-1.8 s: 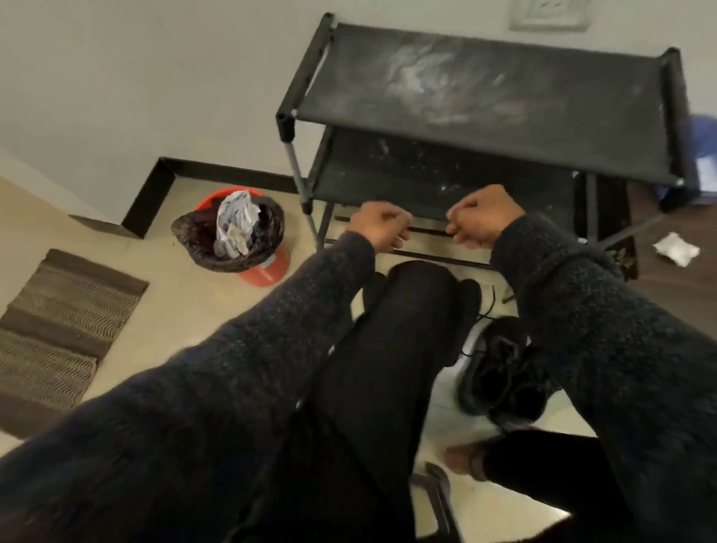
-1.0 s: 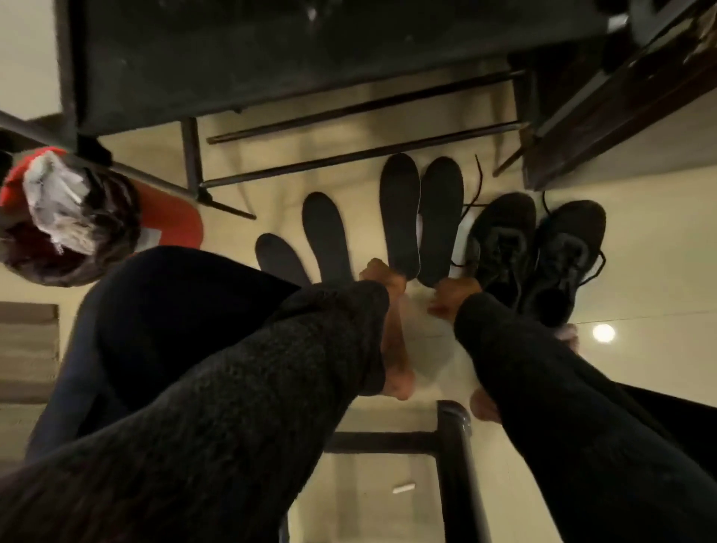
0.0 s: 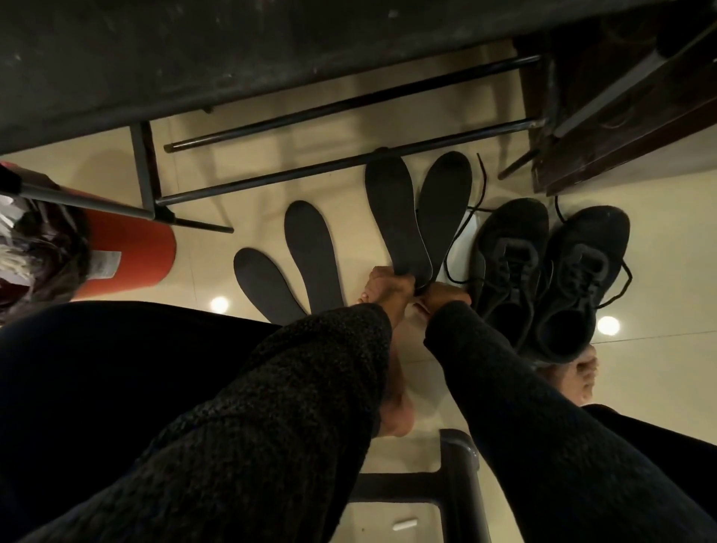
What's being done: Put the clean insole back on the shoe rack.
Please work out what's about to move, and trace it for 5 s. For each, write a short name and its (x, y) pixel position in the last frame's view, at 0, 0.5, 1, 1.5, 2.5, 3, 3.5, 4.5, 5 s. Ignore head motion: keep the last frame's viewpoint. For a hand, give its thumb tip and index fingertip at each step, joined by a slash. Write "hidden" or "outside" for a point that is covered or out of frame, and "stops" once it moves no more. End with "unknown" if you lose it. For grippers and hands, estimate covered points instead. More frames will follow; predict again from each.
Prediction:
black insole with white edge: (395, 215) (395, 215) (431, 309) hidden outside outside outside stops
black insole with white edge: (444, 210) (449, 220) (589, 368) hidden outside outside outside stops
left hand: (410, 277)/(407, 280) (409, 261)/(398, 267) (439, 334)/(433, 335) unknown
right hand: (418, 288)/(418, 281) (443, 290)/(446, 291) (603, 389)/(601, 372) unknown

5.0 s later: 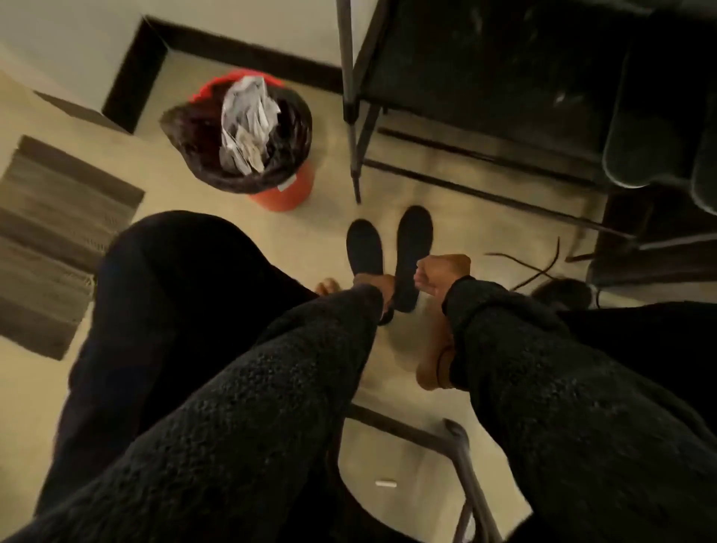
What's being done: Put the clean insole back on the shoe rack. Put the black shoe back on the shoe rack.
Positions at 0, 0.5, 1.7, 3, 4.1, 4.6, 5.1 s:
black insole with white edge: (365, 255) (366, 261) (360, 243) (431, 59) (419, 64) stops
black insole with white edge: (412, 255) (410, 247) (412, 237) (583, 109) (512, 90) (508, 82) (508, 82)
left hand: (389, 283)/(389, 291) (361, 294)/(333, 273) (374, 279)/(353, 282) (379, 126)/(368, 113) (386, 107)/(380, 93) (658, 188)/(625, 180) outside
right hand: (418, 268)/(416, 270) (410, 260)/(441, 276) (414, 283)/(414, 282) (570, 222)/(573, 198) (520, 122)/(508, 138) (627, 184)/(617, 188) outside

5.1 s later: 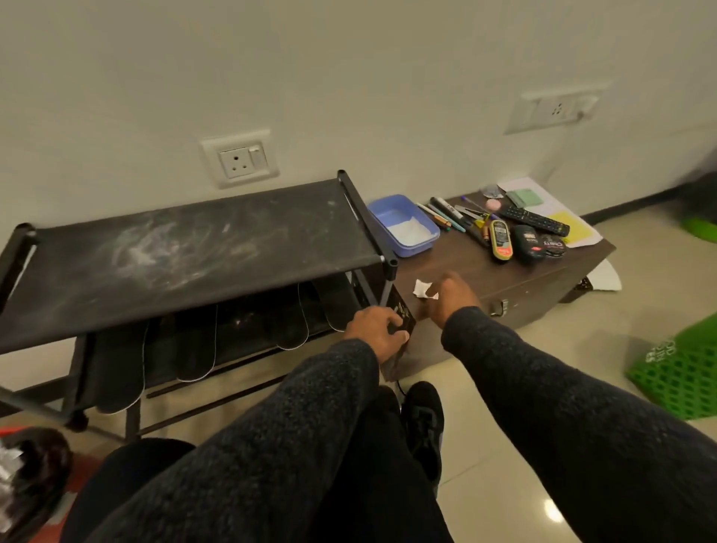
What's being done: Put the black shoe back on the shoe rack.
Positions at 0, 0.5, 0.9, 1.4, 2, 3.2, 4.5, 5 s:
crumpled white tissue: (425, 290) (412, 315) (233, 356) outside outside hidden hidden hidden
black lace-up shoe: (410, 425) (410, 425) (410, 425) (410, 425) (410, 425) (410, 425) (472, 409) (494, 302)
left hand: (407, 335)/(401, 324) (396, 319)/(393, 328) (231, 359)/(227, 357) outside (19, 503)/(25, 505) (428, 420)/(425, 419) (443, 347)/(457, 340) (465, 296)/(491, 260)
right hand: (430, 306)/(430, 297) (419, 317)/(419, 316) (249, 372)/(254, 360) outside (18, 488)/(16, 490) (435, 419)/(434, 422) (489, 400)/(480, 383) (527, 301)/(520, 277)

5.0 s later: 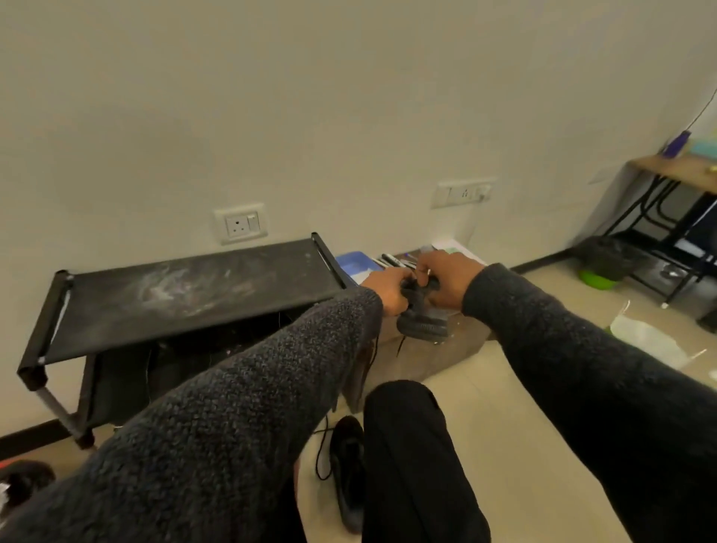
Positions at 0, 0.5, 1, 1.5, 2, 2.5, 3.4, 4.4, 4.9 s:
black lace-up shoe: (421, 311) (397, 310) stops
left hand: (399, 300)/(414, 281) (385, 326)/(395, 322) (394, 304)/(402, 290) (393, 296)/(400, 295) (399, 299)/(402, 299) (398, 294)/(401, 297) (399, 299)/(401, 302) (393, 295)/(396, 297) (396, 315)/(391, 306)
right hand: (430, 297)/(425, 284) (399, 340)/(395, 324) (417, 297)/(412, 293) (408, 307)/(404, 303) (404, 308)/(403, 308) (414, 303)/(412, 302) (412, 303)/(409, 302) (406, 295)/(405, 297) (402, 314)/(399, 298)

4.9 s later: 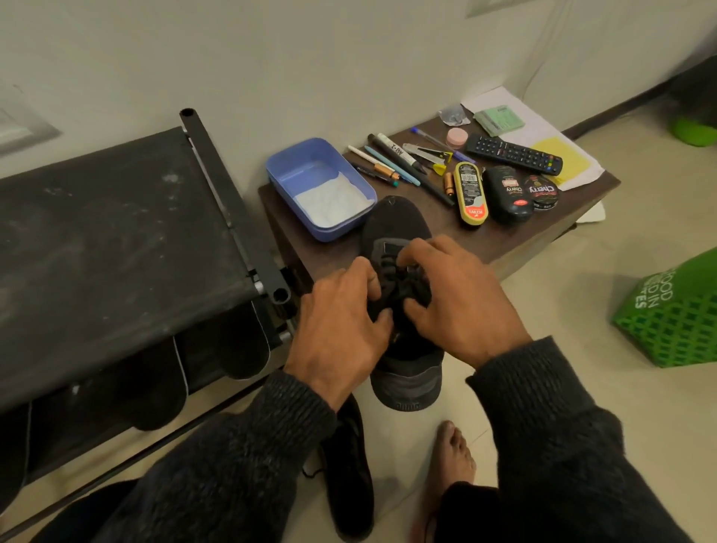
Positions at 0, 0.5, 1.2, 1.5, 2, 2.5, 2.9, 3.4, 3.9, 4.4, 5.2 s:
black lace-up shoe: (400, 305) (402, 297) (413, 295) (416, 294) (420, 295) (442, 337) (458, 375) (468, 416) (440, 365) (428, 329) (429, 331)
left hand: (392, 310)/(377, 295) (400, 302)/(381, 287) (407, 261)/(406, 256) (377, 253)/(395, 256) (365, 236)/(385, 235) outside unknown
right hand: (405, 302)/(399, 262) (406, 283)/(407, 273) (420, 283)/(430, 259) (461, 270)/(474, 258) (484, 252)/(501, 248) outside outside unknown

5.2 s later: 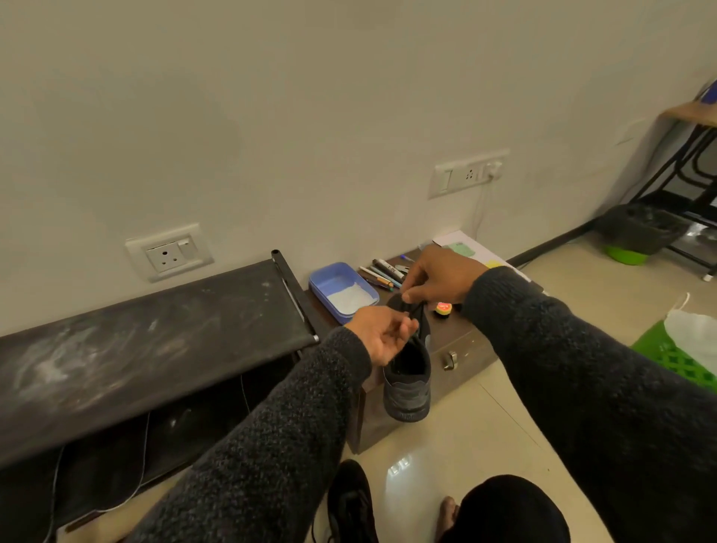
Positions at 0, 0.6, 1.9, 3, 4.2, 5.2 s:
black lace-up shoe: (408, 358) (406, 359) (402, 360) (398, 347) stops
left hand: (406, 323)/(411, 324) (409, 332)/(421, 332) (413, 318)/(423, 316) (401, 348)/(411, 360) (388, 348)/(383, 337) (396, 352)/(399, 348)
right hand: (406, 297)/(405, 299) (422, 353)/(421, 353) (406, 332)/(409, 323) (398, 330)/(397, 326) (396, 351)/(407, 333) (401, 350)/(387, 349)

